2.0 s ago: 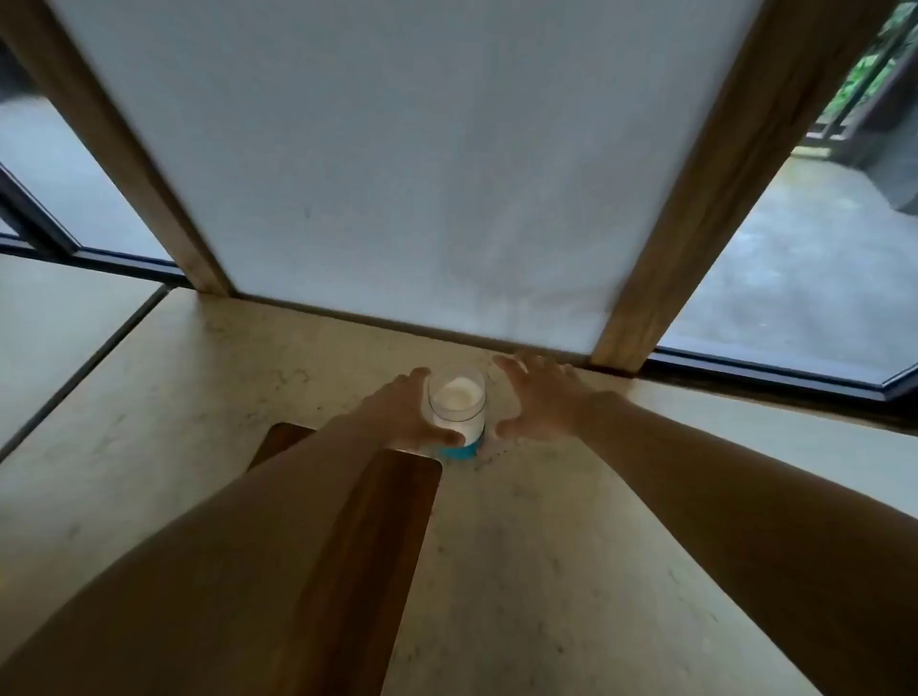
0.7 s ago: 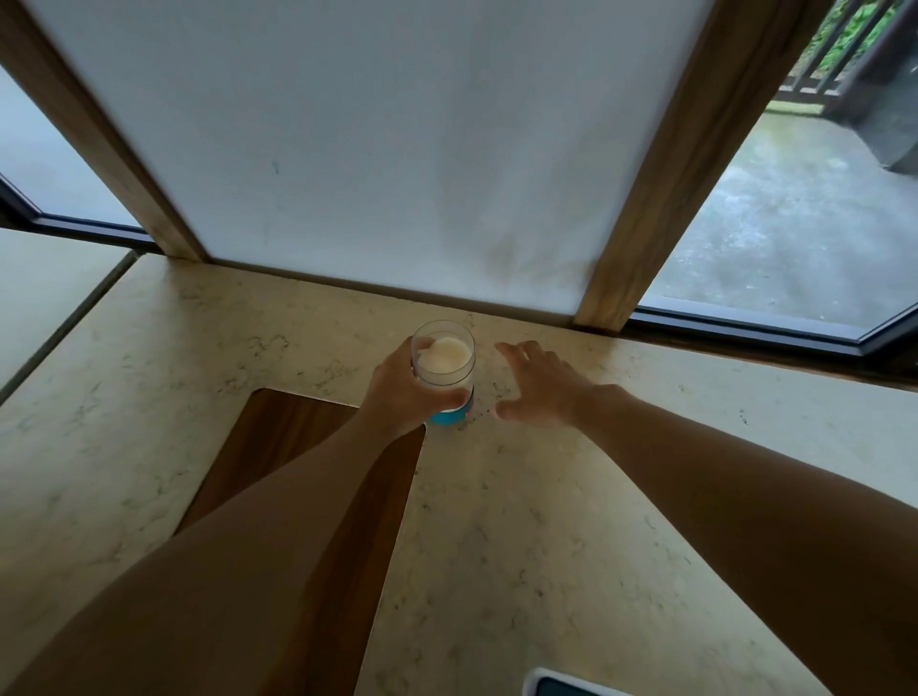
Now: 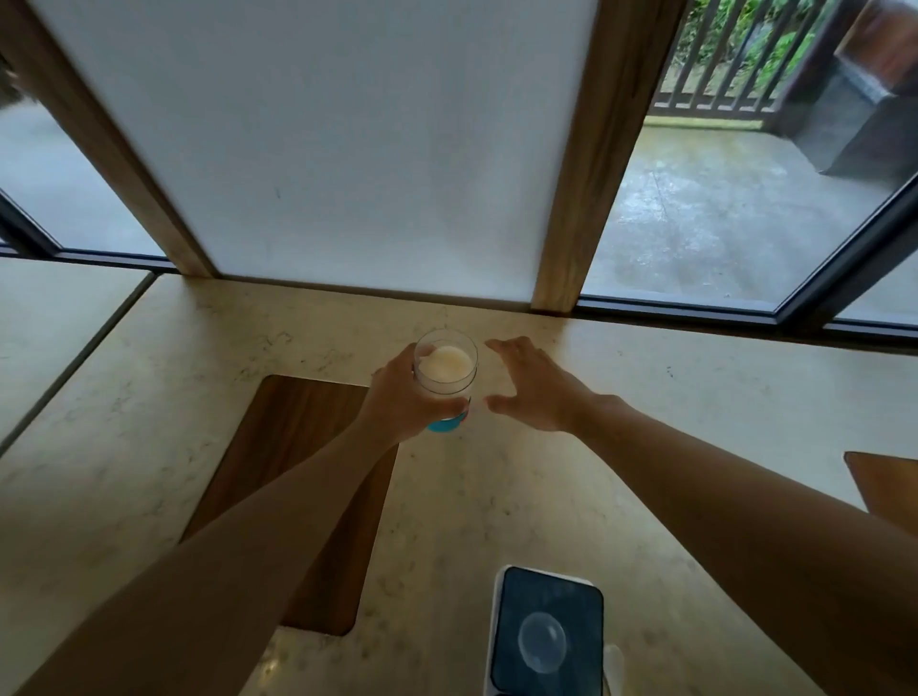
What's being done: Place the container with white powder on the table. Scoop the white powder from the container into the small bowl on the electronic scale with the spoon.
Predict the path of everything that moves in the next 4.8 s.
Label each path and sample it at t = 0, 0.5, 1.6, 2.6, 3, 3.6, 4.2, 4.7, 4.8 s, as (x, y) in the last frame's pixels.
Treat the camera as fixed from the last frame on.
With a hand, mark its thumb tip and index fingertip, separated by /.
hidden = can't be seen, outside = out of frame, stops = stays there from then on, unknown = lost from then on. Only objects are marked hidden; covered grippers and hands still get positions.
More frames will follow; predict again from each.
clear powder container with blue base: (446, 377) (464, 463) (471, 610) (467, 615) (468, 610) (468, 614) (474, 624) (481, 637) (482, 636)
white spoon: (614, 686) (614, 686) (614, 686) (639, 672) (643, 608) (522, 608) (512, 611) (508, 621) (508, 623)
left hand: (471, 400)/(445, 345) (490, 492)/(469, 428) (508, 657)/(484, 565) (501, 666)/(473, 567) (500, 657)/(472, 558) (494, 674)/(467, 569) (493, 681)/(472, 575) (495, 695)/(480, 590) outside/(480, 591)
right hand: (481, 401)/(489, 338) (514, 491)/(531, 418) outside outside (669, 662)/(658, 673) (578, 675)/(574, 675) (550, 656)/(557, 676) (542, 651)/(546, 684) (544, 651)/(549, 694)

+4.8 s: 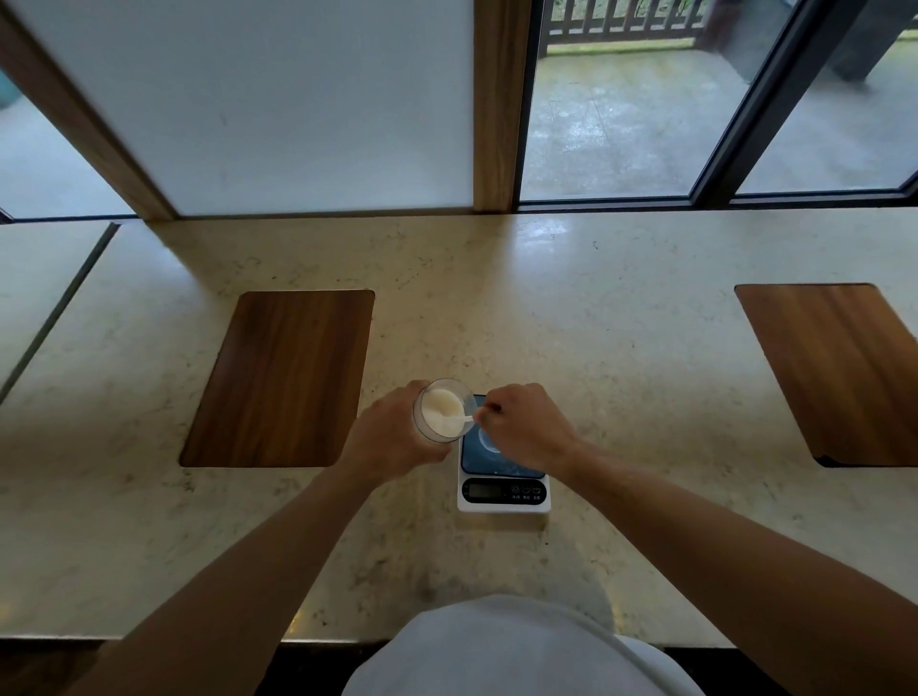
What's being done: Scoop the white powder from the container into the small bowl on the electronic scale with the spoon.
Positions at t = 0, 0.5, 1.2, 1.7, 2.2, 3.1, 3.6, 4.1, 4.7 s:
clear powder container with blue base: (443, 412) (443, 410) (429, 409) (420, 419) (417, 423) (424, 423) (431, 420) (434, 423) (438, 422)
white spoon: (468, 419) (469, 413) (491, 401) (521, 432) (521, 436) (520, 430) (525, 428) (525, 413) (466, 418)
left hand: (457, 446)/(439, 385) (460, 445)/(439, 384) (451, 442)/(430, 384) (439, 453)/(415, 397) (437, 459)/(414, 401) (444, 456)/(420, 398) (451, 456)/(430, 395) stops
right hand: (487, 405)/(494, 433) (498, 404)/(498, 428) (529, 393)/(526, 417) (551, 426)/(548, 450) (546, 432)/(545, 457) (539, 417)/(541, 437) (542, 422)/(550, 441) (547, 419)/(551, 431) (486, 418)/(495, 424)

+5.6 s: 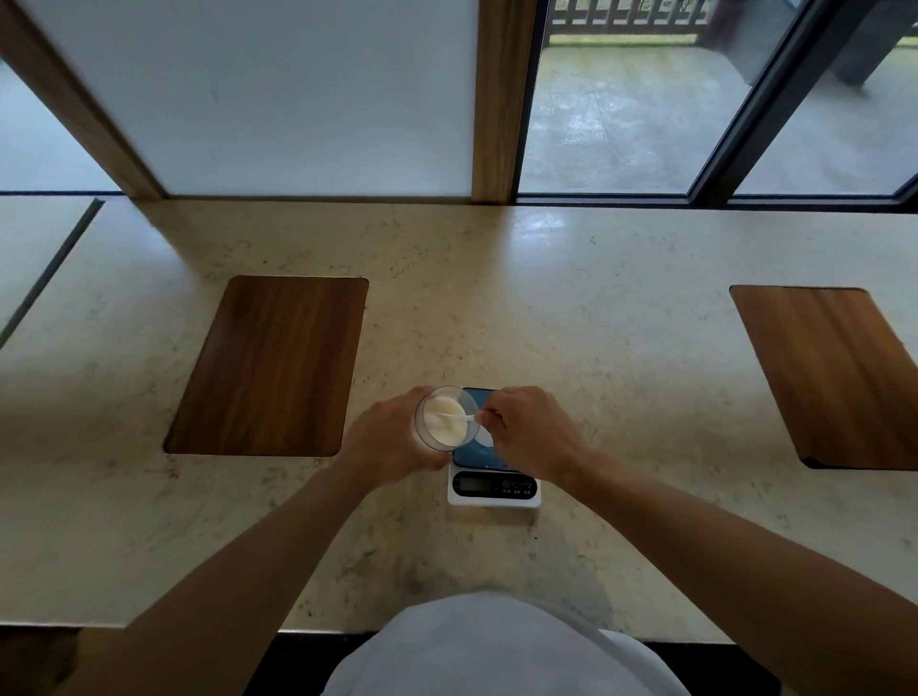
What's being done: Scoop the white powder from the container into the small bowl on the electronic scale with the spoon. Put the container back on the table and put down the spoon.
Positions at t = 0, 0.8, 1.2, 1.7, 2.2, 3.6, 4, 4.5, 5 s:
clear powder container with blue base: (445, 420) (440, 415) (435, 413) (420, 418) (417, 417) (425, 416) (424, 407) (414, 358) (392, 287)
white spoon: (466, 418) (466, 414) (475, 403) (504, 408) (514, 424) (518, 421) (520, 397) (486, 345) (442, 282)
left hand: (459, 454)/(445, 386) (458, 453)/(438, 386) (451, 446)/(432, 384) (440, 449)/(415, 392) (437, 451)/(412, 393) (447, 451)/(421, 390) (452, 433)/(425, 378) (439, 377)/(412, 332) (416, 300)/(389, 269)
right hand: (483, 406)/(494, 427) (494, 404)/(494, 427) (510, 394)/(508, 420) (537, 400)/(532, 424) (542, 420)/(541, 441) (540, 424)/(543, 436) (547, 411)/(540, 425) (502, 362)/(494, 368) (448, 298)/(448, 299)

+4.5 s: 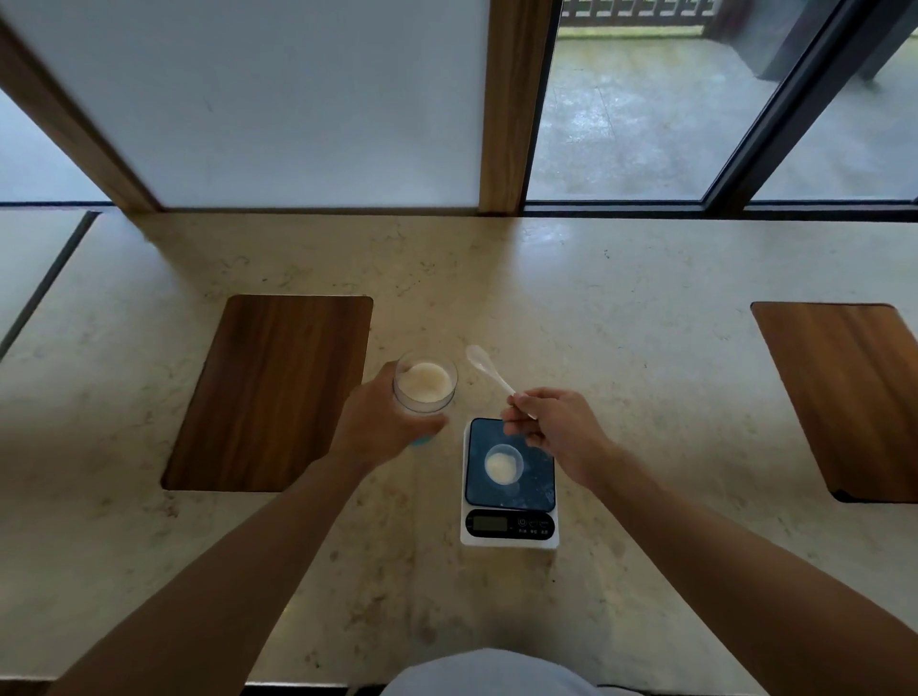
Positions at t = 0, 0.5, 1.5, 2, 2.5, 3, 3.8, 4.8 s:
clear powder container with blue base: (425, 395) (399, 314) (372, 243) (369, 246) stops
white spoon: (501, 380) (453, 309) (429, 276) (426, 275) (423, 276) (448, 302) (576, 462) (589, 502)
left hand: (452, 418)/(422, 366) (425, 330)/(396, 295) (394, 252)/(362, 226) (391, 253)/(362, 228) (385, 268)/(335, 238) (404, 319)/(347, 285) (485, 501)/(436, 429) (479, 519)/(445, 470)
right hand: (518, 398)/(510, 405) (459, 326)/(459, 326) (437, 291)/(430, 288) (432, 288)/(425, 288) (429, 293)/(423, 291) (454, 323)/(448, 319) (578, 481)/(578, 481) (590, 526)/(592, 531)

